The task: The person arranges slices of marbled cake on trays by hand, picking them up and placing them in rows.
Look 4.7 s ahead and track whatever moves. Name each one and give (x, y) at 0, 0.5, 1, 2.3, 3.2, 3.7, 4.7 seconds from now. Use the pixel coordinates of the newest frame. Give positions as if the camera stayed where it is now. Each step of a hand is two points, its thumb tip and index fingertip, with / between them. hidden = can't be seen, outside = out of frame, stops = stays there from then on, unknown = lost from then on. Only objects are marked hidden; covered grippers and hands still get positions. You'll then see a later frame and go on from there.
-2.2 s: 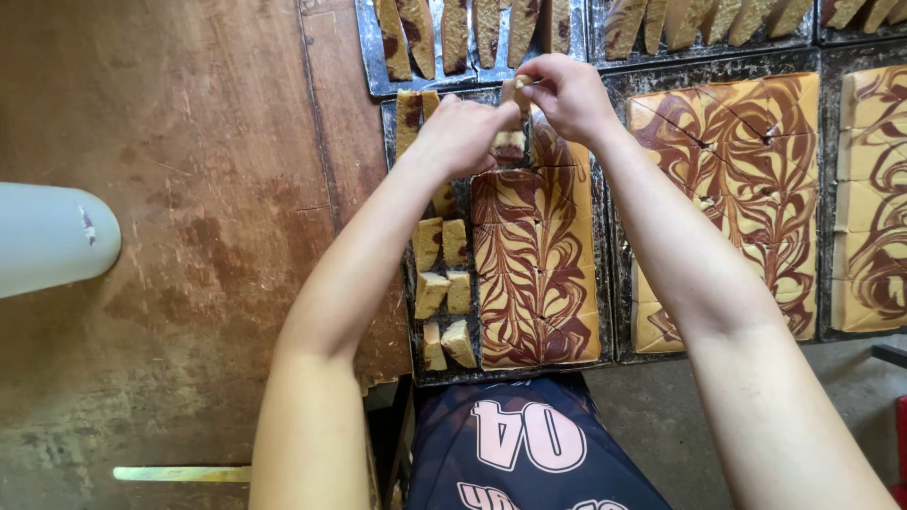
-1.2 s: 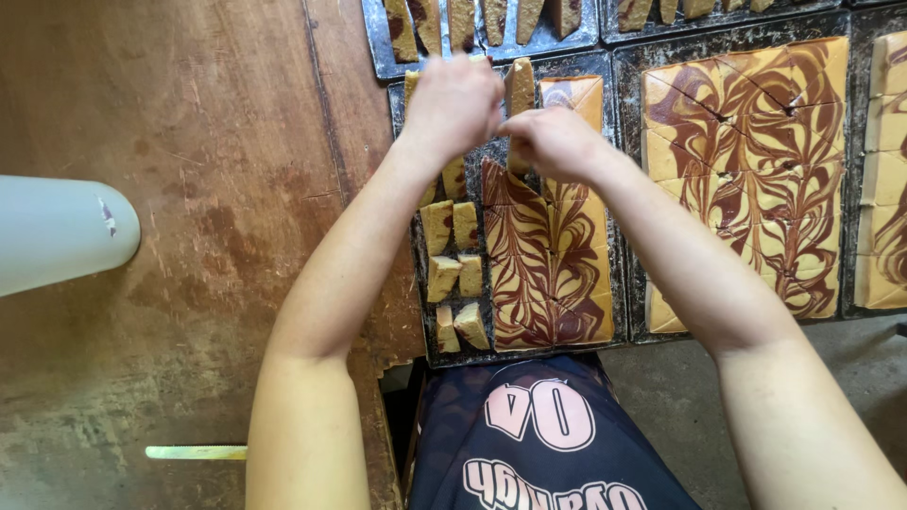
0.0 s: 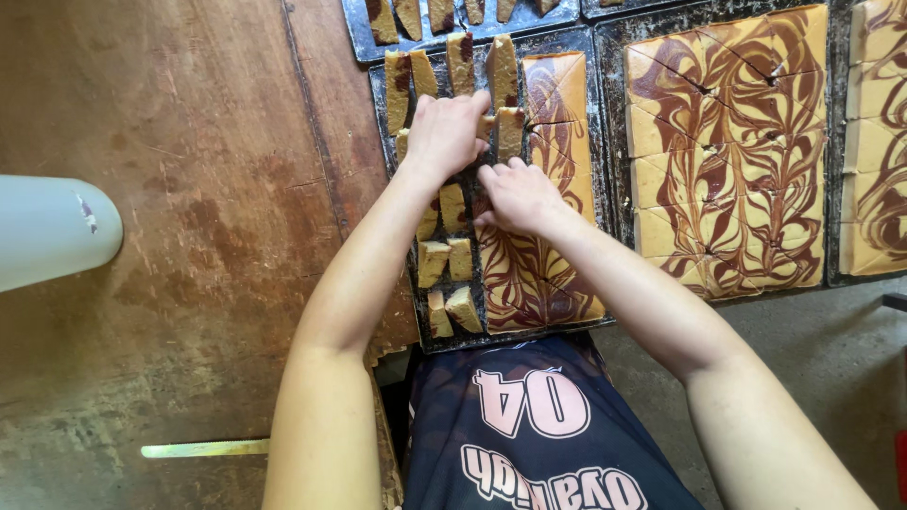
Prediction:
marbled cake slice: (513, 224) (512, 179) (524, 173) stops
marbled cake slice: (490, 231) (490, 230) (485, 182) (488, 169) stops
marbled cake slice: (513, 262) (513, 262) (513, 262) (522, 233) (557, 213) stops
marbled cake slice: (489, 277) (489, 277) (489, 277) (496, 233) (527, 218) stops
marbled cake slice: (526, 300) (526, 300) (526, 300) (526, 300) (509, 335) (528, 319) (567, 271)
marbled cake slice: (503, 316) (503, 316) (503, 316) (503, 316) (503, 316) (533, 333) (535, 279)
left hand: (487, 147)/(477, 111) (499, 246)/(484, 205) (504, 192)/(500, 156) (508, 243)/(518, 194) (476, 259)/(461, 226) (517, 320)/(520, 310) (481, 292)/(477, 264)
right hand: (477, 222)/(492, 185) (521, 191)/(511, 159) (506, 230)/(508, 201) (536, 229)/(524, 197) (516, 321)/(510, 285) (539, 282)/(522, 255) (520, 287)/(507, 246)

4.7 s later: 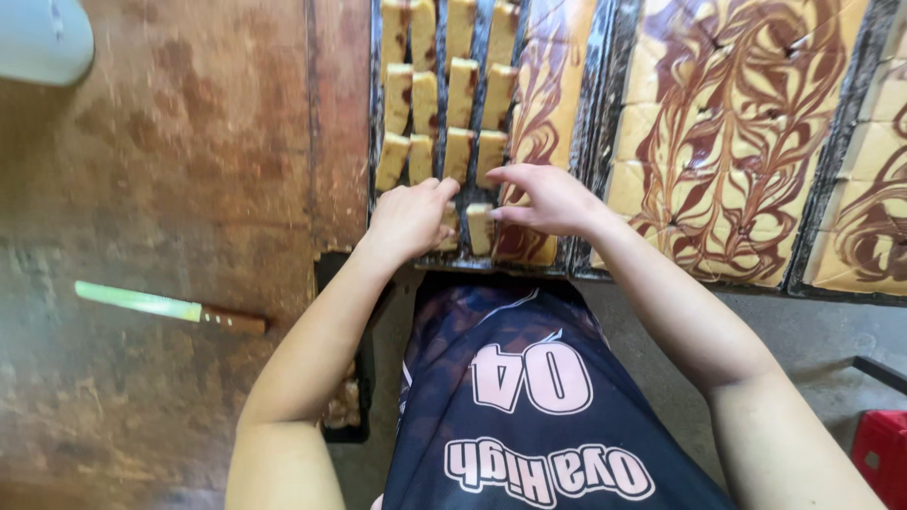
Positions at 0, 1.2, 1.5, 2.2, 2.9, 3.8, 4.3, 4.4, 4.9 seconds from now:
marbled cake slice: (594, 57) (594, 57) (594, 57) (653, 21) (675, 62) outside stops
marbled cake slice: hidden (565, 86) (565, 86) (569, 87) (585, 50) (568, 26) outside stops
marbled cake slice: hidden (619, 74) (619, 74) (619, 74) (619, 74) (574, 104) (601, 164) (598, 165) (655, 95)
marbled cake slice: hidden (584, 93) (584, 93) (584, 93) (584, 93) (584, 93) (594, 125) (591, 128) (605, 81)
left hand: (453, 218)/(454, 187) outside outside (555, 69)/(551, 58) (597, 44)/(599, 7) (563, 40)/(567, 14) (563, 167)/(554, 121) (556, 170)/(545, 133) (593, 129)/(584, 76)
right hand: (495, 218)/(489, 174) outside (603, 4)/outside (634, 39)/(660, 34) (701, 74)/(714, 73) (556, 119)/(588, 106) (609, 174)/(616, 169) (604, 175)/(614, 169) (666, 110)/(660, 113)

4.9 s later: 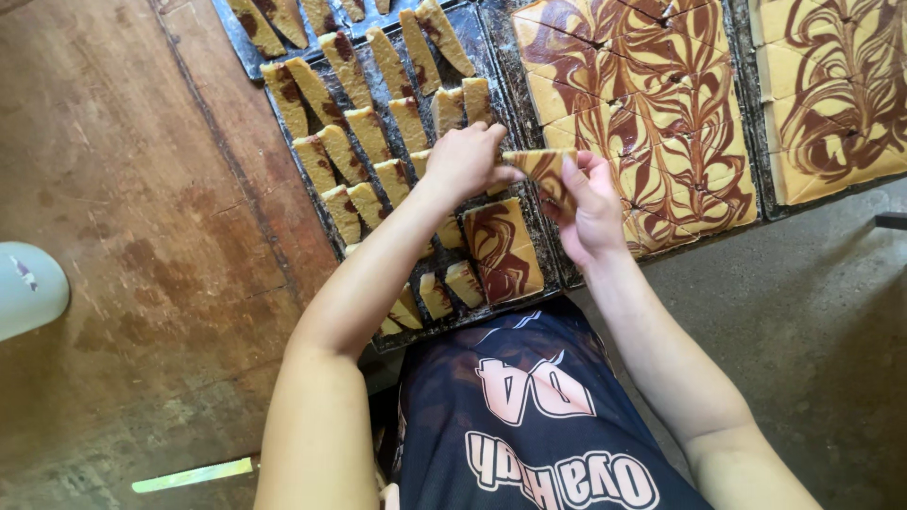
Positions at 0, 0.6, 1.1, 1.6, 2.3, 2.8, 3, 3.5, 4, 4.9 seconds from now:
marbled cake slice: (543, 173) (489, 167) stops
marbled cake slice: (496, 173) (461, 173) stops
marbled cake slice: (509, 215) (500, 217) (565, 236) (547, 249) (504, 199) (507, 215) stops
marbled cake slice: (485, 238) (485, 238) (510, 244) (508, 226) (511, 226) (495, 220) (503, 212) (472, 228) stops
marbled cake slice: (524, 266) (524, 266) (524, 266) (524, 266) (524, 266) (534, 252) (537, 248) (571, 230) (571, 238) (534, 256)
marbled cake slice: (502, 285) (502, 285) (502, 285) (502, 285) (502, 285) (502, 285) (502, 285) (520, 281) (518, 263) (501, 273)
left hand: (523, 182)/(498, 137) (463, 173)/(464, 150) (518, 238)/(504, 214) (492, 253)/(510, 215) (520, 220)/(516, 181) (493, 210)/(487, 193) (500, 216)/(498, 181) (521, 266)/(524, 255) (516, 264)/(516, 243) (508, 261)/(504, 233)
right hand: (573, 157)/(573, 154) (491, 221)/(515, 203) (586, 222)/(588, 216) (562, 234)/(558, 230) (533, 183)/(536, 176) (526, 259)/(555, 240) (539, 238)/(559, 224) (607, 204)/(614, 199) (608, 207)/(599, 205) (539, 239)/(560, 218)

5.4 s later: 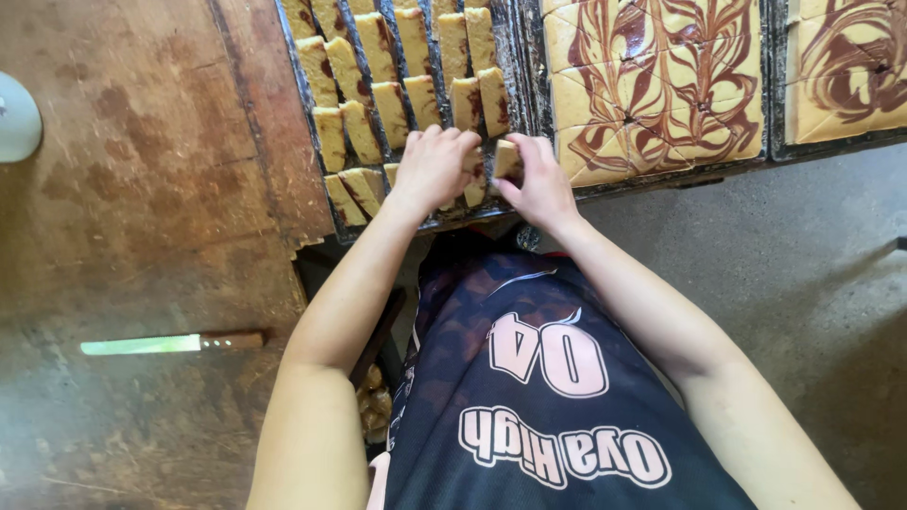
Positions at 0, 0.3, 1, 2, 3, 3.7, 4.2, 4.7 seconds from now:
marbled cake slice: (506, 159) (473, 147) (409, 141) stops
marbled cake slice: (473, 180) (409, 195) stops
marbled cake slice: hidden hidden (519, 25) (519, 25) (519, 25) (519, 25) (508, 23) (486, 32)
left hand: (469, 177)/(474, 146) (445, 168)/(442, 122) (424, 29)/outside outside outside outside outside outside
right hand: (495, 181)/(510, 132) (478, 171)/(484, 111) outside outside outside outside (485, 44)/(501, 20) (507, 40)/(506, 27)

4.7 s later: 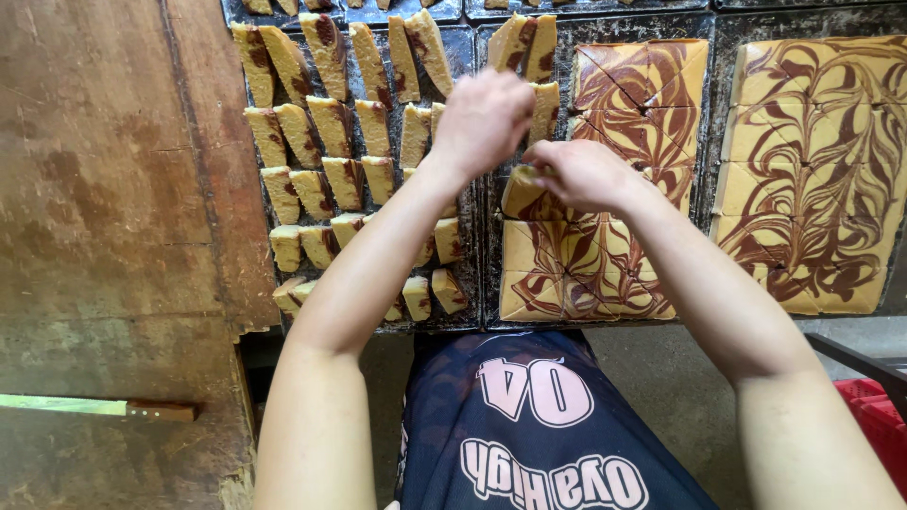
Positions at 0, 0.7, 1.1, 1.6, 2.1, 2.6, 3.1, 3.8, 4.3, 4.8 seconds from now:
marbled cake slice: (526, 190) (544, 162) (546, 155) (520, 139) stops
marbled cake slice: (522, 211) (527, 200) (533, 199) (524, 172) (490, 139) stops
marbled cake slice: (543, 237) (543, 237) (543, 237) (570, 235) (548, 232) (534, 202) (525, 197) stops
marbled cake slice: (516, 254) (516, 254) (516, 254) (516, 254) (516, 254) (520, 245) (509, 217) (491, 198) stops
marbled cake slice: (543, 286) (543, 286) (543, 286) (543, 286) (543, 286) (543, 286) (543, 286) (505, 277) (584, 211) (531, 257)
marbled cake slice: (517, 305) (517, 305) (517, 305) (517, 305) (517, 305) (517, 305) (517, 305) (517, 305) (523, 279) (500, 276)
left hand: (527, 110)/(521, 112) (509, 202)/(521, 179) (513, 228)/(533, 176) (528, 176)/(519, 151) (509, 170)/(507, 149) (501, 265)/(506, 231) (509, 235)/(499, 199) (485, 223)/(470, 214) (508, 303)/(501, 277) (484, 271)/(500, 261)
right hand: (530, 180)/(529, 166) (561, 165)/(544, 149) (559, 164)/(549, 142) (531, 230)/(545, 210) (527, 230)/(524, 212) (543, 214)/(533, 186) (543, 240)/(544, 218) (512, 287)/(507, 257) (592, 209)/(601, 165) (530, 258)/(535, 234)

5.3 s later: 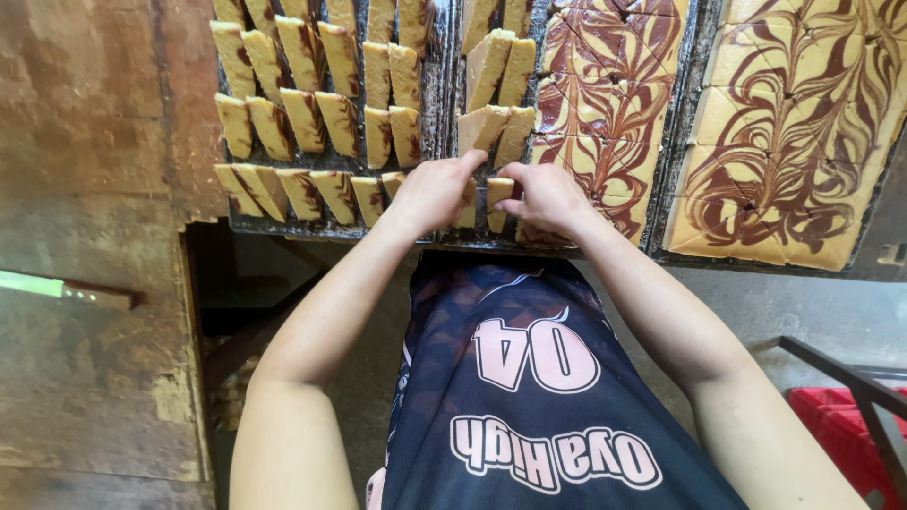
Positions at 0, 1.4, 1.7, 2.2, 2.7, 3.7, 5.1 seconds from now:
marbled cake slice: (499, 201) (518, 115) stops
marbled cake slice: (465, 204) (488, 118) stops
marbled cake slice: hidden (628, 1) (628, 1) (615, 3) outside outside outside
marbled cake slice: hidden (586, 5) (586, 5) (586, 5) (586, 5) outside outside
marbled cake slice: hidden (576, 49) (576, 49) (576, 49) (576, 49) (576, 49) (575, 7)
left hand: (460, 196)/(479, 154) outside outside outside outside outside (565, 48)/outside
right hand: (497, 208)/(502, 180) outside outside outside outside (599, 7)/outside (620, 23)/(627, 15)

